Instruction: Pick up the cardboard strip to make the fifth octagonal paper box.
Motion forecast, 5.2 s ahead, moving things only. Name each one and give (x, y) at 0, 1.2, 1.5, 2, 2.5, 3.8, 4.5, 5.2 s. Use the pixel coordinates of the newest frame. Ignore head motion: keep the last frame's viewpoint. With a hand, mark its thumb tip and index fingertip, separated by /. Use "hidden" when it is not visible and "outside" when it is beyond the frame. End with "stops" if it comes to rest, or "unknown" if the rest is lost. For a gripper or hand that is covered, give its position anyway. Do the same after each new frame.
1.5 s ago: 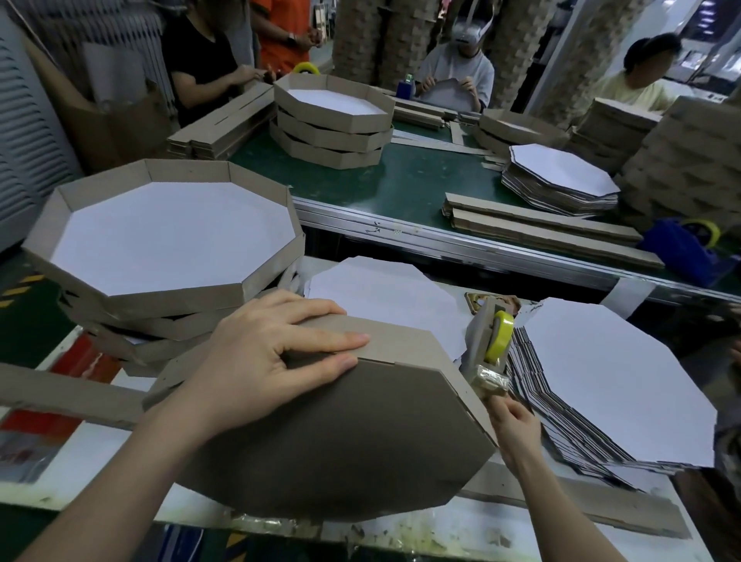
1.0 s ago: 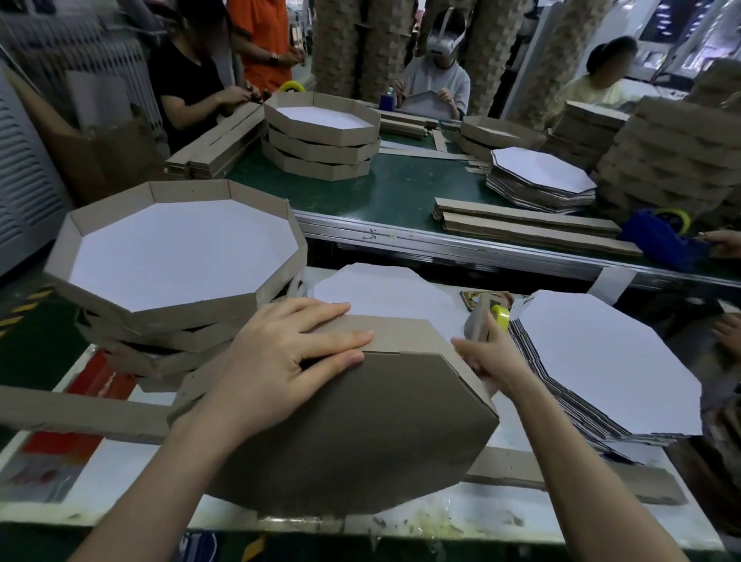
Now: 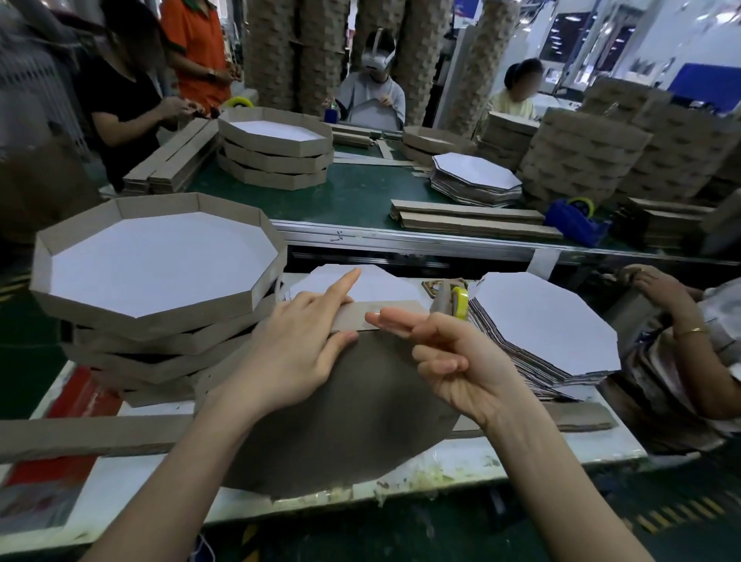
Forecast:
octagonal cardboard box: (336, 402) (341, 402) (346, 400) (339, 392) (337, 399) (372, 397) (385, 390) (404, 378)
left hand: (353, 327)/(355, 263) (371, 325)/(384, 313) (389, 326)/(387, 315) (386, 321)/(377, 307) (418, 355)/(394, 283) (391, 360)/(390, 326) (399, 356)/(415, 331) (416, 333)/(423, 315)
right hand: (410, 338)/(378, 319) (397, 375)/(360, 355) (402, 377)/(366, 362) (409, 353)/(383, 363) (412, 305)/(396, 304) (413, 332)/(408, 332) (415, 334)/(418, 337) (468, 337)/(466, 338)

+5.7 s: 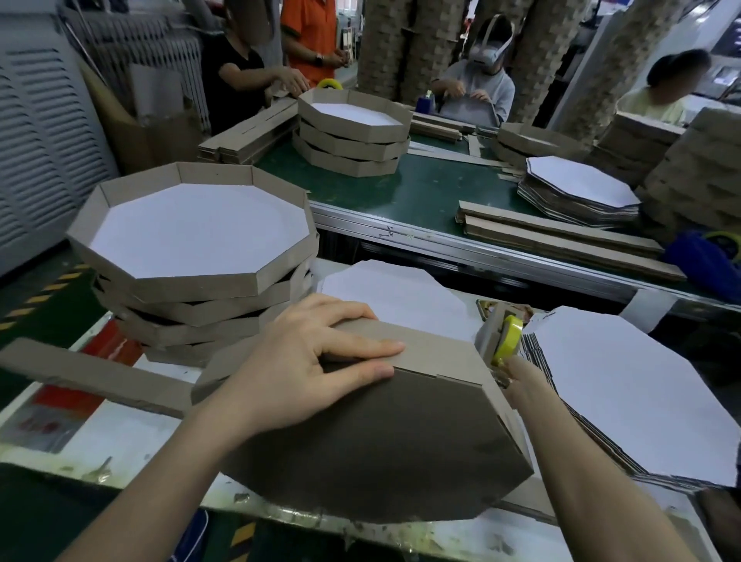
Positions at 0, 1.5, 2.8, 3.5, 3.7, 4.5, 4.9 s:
octagonal cardboard box: (365, 423) (333, 428) (310, 454) (308, 451) (310, 448) (323, 436) (347, 427)
piece of clear tape: hidden (462, 271) (415, 392) hidden hidden hidden hidden
left hand: (395, 368)/(409, 344) (370, 361)/(392, 341) (367, 385)/(412, 359) (374, 388)/(425, 368) (419, 383)/(423, 371) (409, 384)/(416, 344) (412, 375)/(420, 338)
right hand: (499, 363)/(495, 361) (466, 274)/(473, 259) (438, 428)/(435, 413) (425, 432)/(384, 401) (423, 420)/(388, 403) (549, 356)/(530, 345) (500, 394)/(503, 394)

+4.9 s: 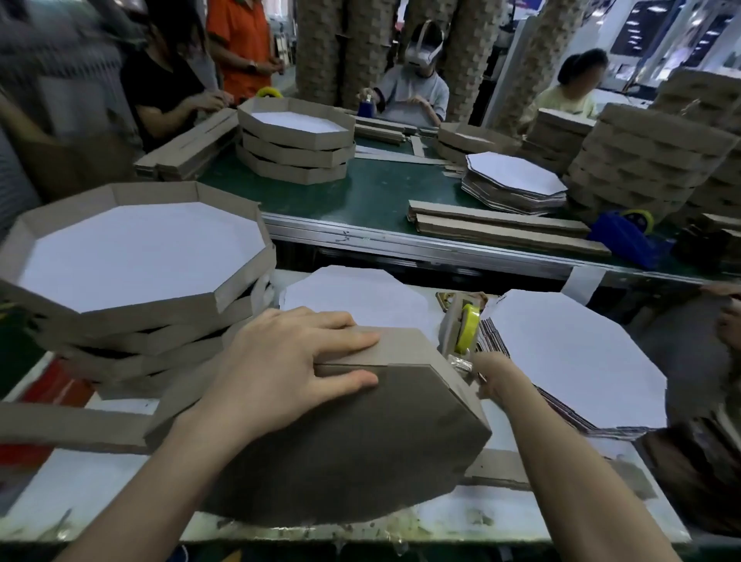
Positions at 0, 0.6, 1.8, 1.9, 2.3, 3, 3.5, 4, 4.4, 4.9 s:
octagonal cardboard box: (324, 429) (341, 421) (307, 423) (286, 426) (245, 437) (236, 431) (234, 449) (233, 451) (226, 446) (232, 440)
piece of clear tape: hidden hidden (388, 265) (385, 267) (373, 273) (350, 285) (312, 332) (308, 339) (326, 336) (348, 333)
left hand: (379, 369)/(383, 335) (390, 364)/(391, 328) (352, 362)/(362, 326) (342, 360)/(351, 327) (332, 377)/(340, 320) (321, 380)/(318, 287) (320, 398)/(315, 297) (324, 395)/(315, 306) (316, 389)/(307, 307) (322, 382)/(308, 311)
right hand: (462, 376)/(465, 375) (458, 348)/(455, 349) (402, 291)/(384, 276) (381, 311)/(368, 290) (344, 331)/(334, 301) (365, 285)/(362, 306) (312, 323)/(343, 338) (312, 332)/(349, 340) (321, 303)/(347, 333) (351, 315)/(364, 331)

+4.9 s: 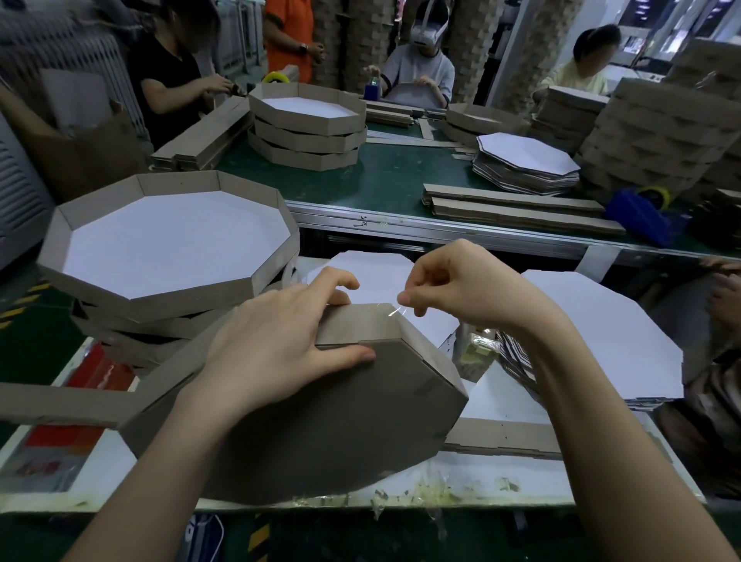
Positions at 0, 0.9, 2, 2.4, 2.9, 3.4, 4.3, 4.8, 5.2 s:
octagonal cardboard box: (301, 408) (294, 406) (300, 405) (307, 406) (314, 404) (325, 399) (317, 389) (301, 391) (287, 397)
piece of clear tape: (395, 311) (378, 310) hidden hidden hidden hidden hidden hidden hidden
piece of clear tape: hidden hidden hidden hidden hidden hidden hidden (429, 250) (414, 261)
left hand: (380, 355)/(361, 289) (375, 349)/(372, 309) (376, 352)/(366, 307) (383, 356)/(374, 311) (379, 348)/(371, 308) (388, 348)/(378, 308) (385, 339)/(375, 305) (383, 335)/(376, 299) (374, 337)/(358, 293)
right hand: (397, 294)/(410, 308) (377, 300)/(394, 316) (372, 302)/(390, 332) (397, 322)/(391, 331) (472, 333)/(468, 333) (475, 341)/(482, 344) (486, 367)/(481, 377) (433, 259)/(431, 258) (409, 282)/(404, 252)

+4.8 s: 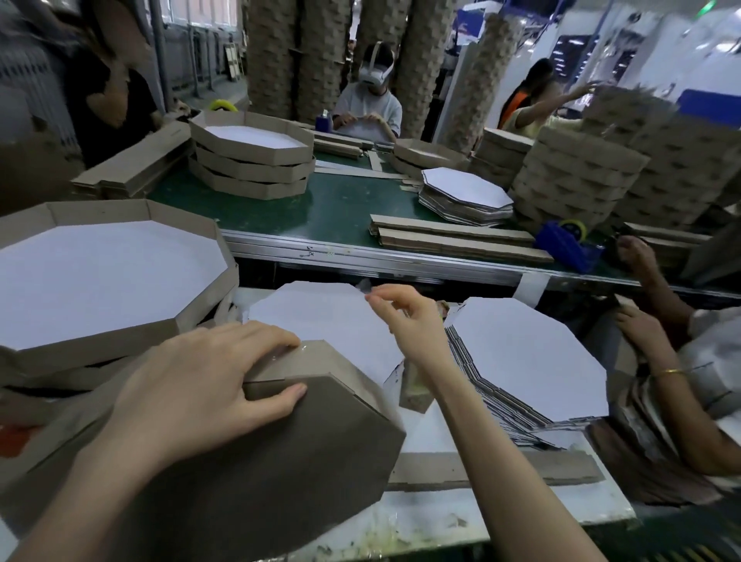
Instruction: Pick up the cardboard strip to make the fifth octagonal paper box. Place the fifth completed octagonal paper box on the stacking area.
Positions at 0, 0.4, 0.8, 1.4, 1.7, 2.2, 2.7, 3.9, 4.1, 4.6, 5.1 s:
octagonal cardboard box: (208, 458) (190, 467) (184, 483) (179, 488) (183, 483) (190, 481) (191, 487) (194, 475) (197, 474) (198, 471) (181, 296)
piece of clear tape: (364, 287) (346, 301) (323, 317) (276, 352) (283, 353) (321, 356) (301, 363) hidden hidden hidden hidden
left hand: (304, 388)/(303, 344) (294, 390)/(283, 338) (294, 393)/(283, 323) (264, 351)/(249, 371) (274, 350)/(249, 372) (292, 416)/(299, 333) (291, 418)/(268, 361) (279, 406)/(306, 374) (290, 411)/(314, 380) (253, 403)/(276, 345) (106, 197)/(116, 69)
right hand: (369, 296)/(365, 295) (339, 323)/(337, 290) (337, 327)/(323, 300) (289, 347)/(291, 349) (292, 344)/(294, 351) (330, 342)/(348, 364) (299, 358)/(323, 376) (316, 367)/(311, 377) (332, 375)/(312, 373) (290, 427)/(294, 373) (230, 269)/(243, 181)

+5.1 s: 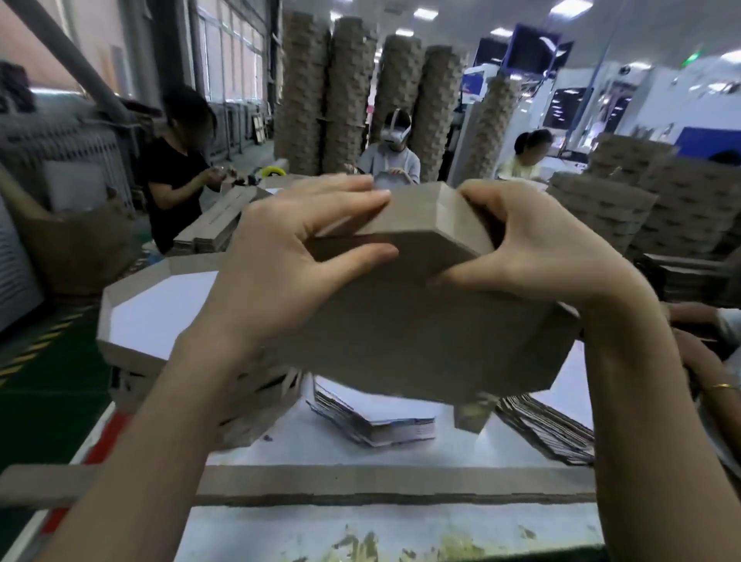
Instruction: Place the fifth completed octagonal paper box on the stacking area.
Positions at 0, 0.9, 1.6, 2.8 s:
octagonal cardboard box: (405, 295) (202, 234) (213, 285) (212, 288)
left hand: (392, 246)/(384, 188) (144, 244)/(125, 241) (149, 320)/(94, 312) (153, 330)/(93, 310)
right hand: (424, 281)/(433, 235) (305, 237)/(312, 221) (312, 283)/(312, 261) (307, 282)/(306, 260)

